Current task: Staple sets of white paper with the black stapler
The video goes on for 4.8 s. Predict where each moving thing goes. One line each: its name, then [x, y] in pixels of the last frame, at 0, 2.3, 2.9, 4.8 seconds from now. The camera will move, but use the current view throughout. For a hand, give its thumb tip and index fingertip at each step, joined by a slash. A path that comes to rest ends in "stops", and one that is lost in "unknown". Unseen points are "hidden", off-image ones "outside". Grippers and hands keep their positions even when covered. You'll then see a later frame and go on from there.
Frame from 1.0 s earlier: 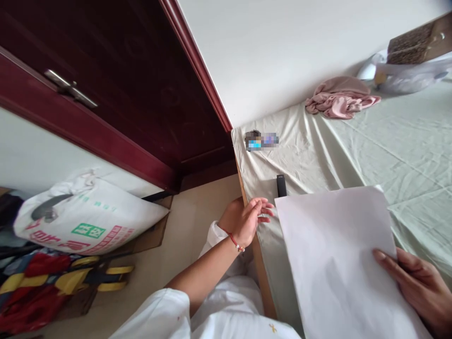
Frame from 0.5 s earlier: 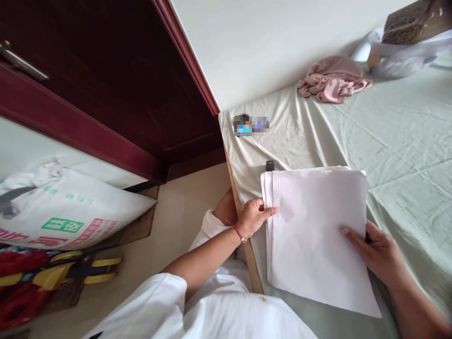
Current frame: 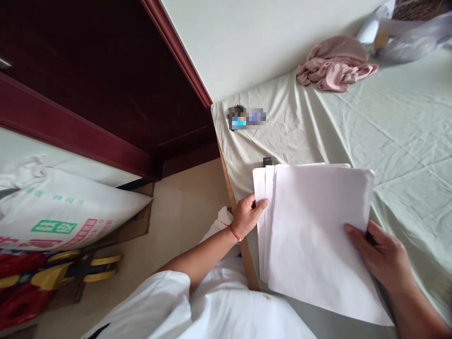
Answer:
left hand: [268, 199]/[263, 206] [260, 196]/[257, 209] [258, 195]/[255, 192] [260, 194]/[256, 188]
right hand: [346, 227]/[349, 233] [345, 229]/[342, 227] [346, 228]/[342, 223] [342, 228]/[344, 231]

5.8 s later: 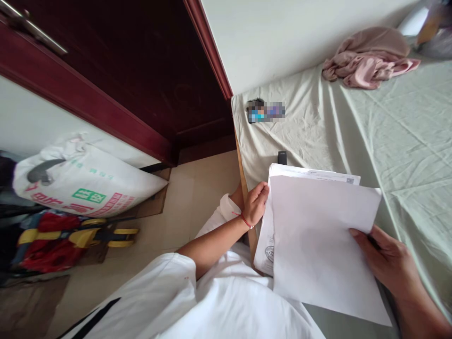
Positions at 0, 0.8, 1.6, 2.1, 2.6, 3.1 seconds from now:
stack of white paper sheets: [321, 240] [320, 239] [313, 234] [312, 233] [309, 234] [311, 239]
right hand: [352, 233]/[349, 232] [361, 227]/[363, 230] [353, 228]/[354, 227] [352, 226]/[353, 226] [348, 228]/[350, 227] [348, 231]/[349, 230]

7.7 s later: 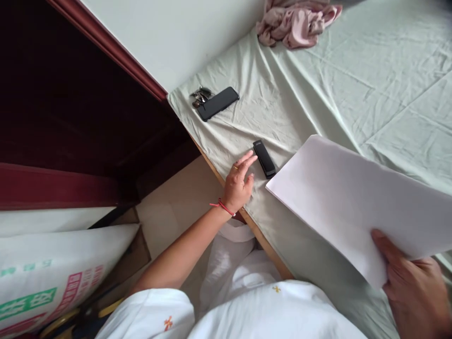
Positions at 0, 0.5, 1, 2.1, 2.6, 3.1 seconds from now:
stack of white paper sheets: hidden [355, 199] [341, 200] stops
left hand: [251, 174]/[259, 159] [256, 180]/[268, 163] unknown

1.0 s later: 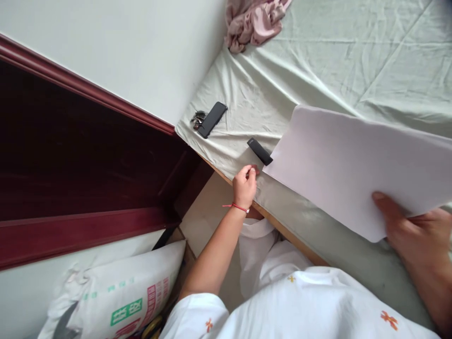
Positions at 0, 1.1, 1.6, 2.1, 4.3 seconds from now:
stack of white paper sheets: [353, 168] [351, 169] [352, 168] [354, 166] [314, 200]

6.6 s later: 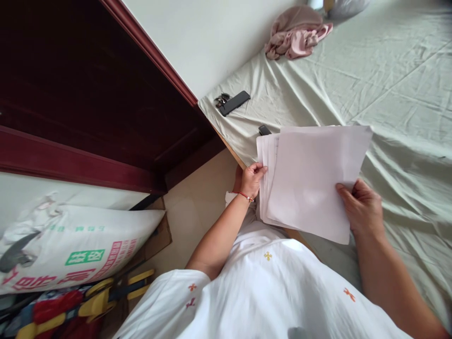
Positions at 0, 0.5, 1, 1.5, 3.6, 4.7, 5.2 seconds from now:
left hand: [270, 167]/[262, 168] [265, 163]/[260, 167] [266, 165]/[262, 158] [265, 164]/[267, 165] [266, 166]/[266, 170] stops

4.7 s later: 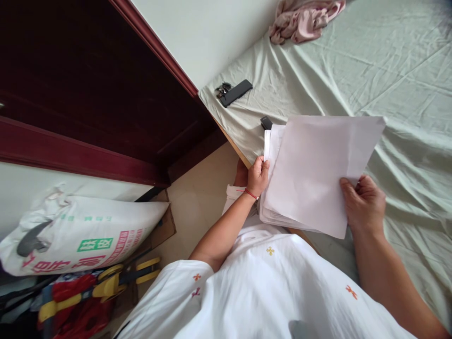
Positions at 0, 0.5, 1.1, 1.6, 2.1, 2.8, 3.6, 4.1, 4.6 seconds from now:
stack of white paper sheets: [316, 174] [315, 174] [315, 177] [311, 179] [317, 176] [305, 178] [305, 178] [296, 175] [285, 136]
left hand: [270, 160]/[268, 164] [267, 159]/[268, 167] [265, 158]/[266, 167] [266, 158]/[266, 167] [268, 158]/[265, 167] [267, 159]/[267, 167] [271, 160]/[267, 166] [263, 156]/[260, 162] [241, 135]/[244, 145]
right hand: [340, 180]/[341, 179] [338, 180]/[340, 180] [336, 180]/[338, 182] [335, 182]/[334, 180] [348, 178]/[347, 183] [332, 182]/[332, 184] [330, 182]/[330, 185] [327, 186]/[325, 181] [328, 184]/[328, 169]

